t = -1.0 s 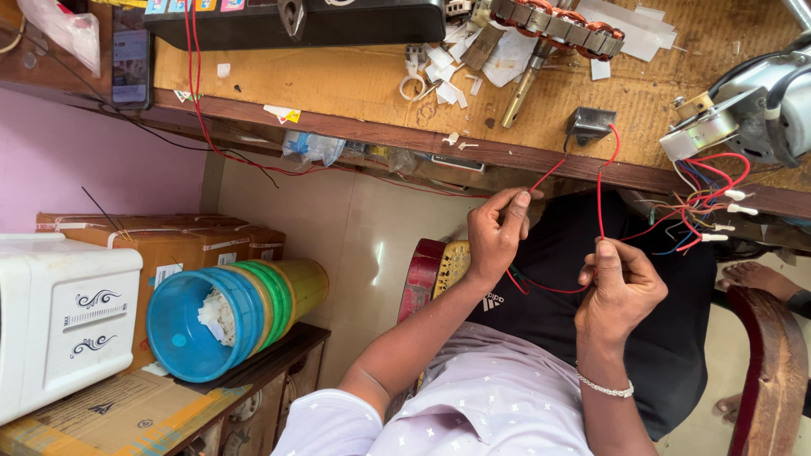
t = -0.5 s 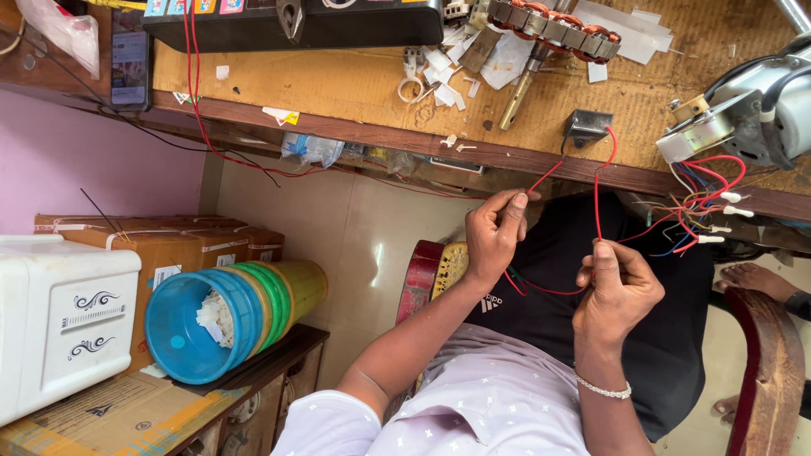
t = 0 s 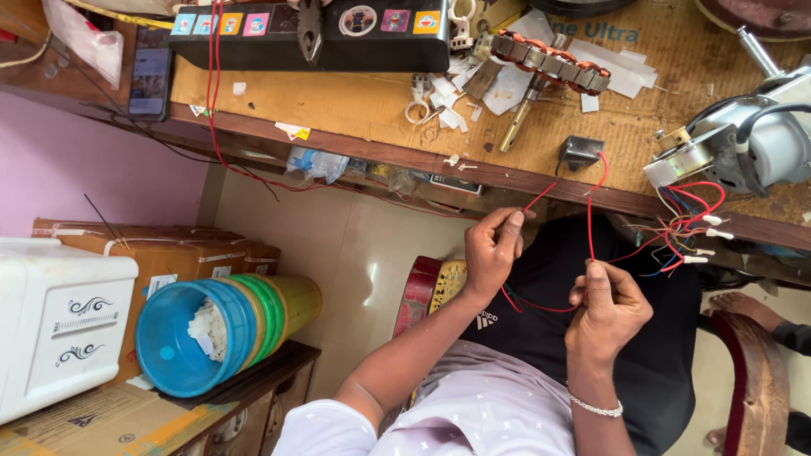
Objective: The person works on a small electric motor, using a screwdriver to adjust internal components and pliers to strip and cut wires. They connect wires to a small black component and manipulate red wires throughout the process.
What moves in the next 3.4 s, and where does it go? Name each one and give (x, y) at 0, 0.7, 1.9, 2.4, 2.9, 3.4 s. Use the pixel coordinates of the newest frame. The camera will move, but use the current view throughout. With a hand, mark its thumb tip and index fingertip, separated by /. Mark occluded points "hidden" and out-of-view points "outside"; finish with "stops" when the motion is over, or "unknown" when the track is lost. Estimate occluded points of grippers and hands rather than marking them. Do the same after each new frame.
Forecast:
red test probe with lead: (535, 200) (564, 255) (645, 284) (385, 204) hidden hidden
red test probe with lead: (590, 238) (544, 269) (633, 267) (376, 210) hidden hidden
small black capacitor with wires: (580, 151) (580, 151) (580, 151) (580, 151) (580, 151) (579, 192)
left hand: (520, 213)/(532, 217) (532, 302)/(546, 297) outside (377, 55)/(360, 38) (528, 142)/(577, 134) (577, 191)/(583, 182)
right hand: (593, 263)/(590, 263) (541, 296)/(550, 291) (606, 318)/(598, 314) (423, 260)/(417, 245) (429, 328)/(404, 319) (596, 303)/(584, 290)

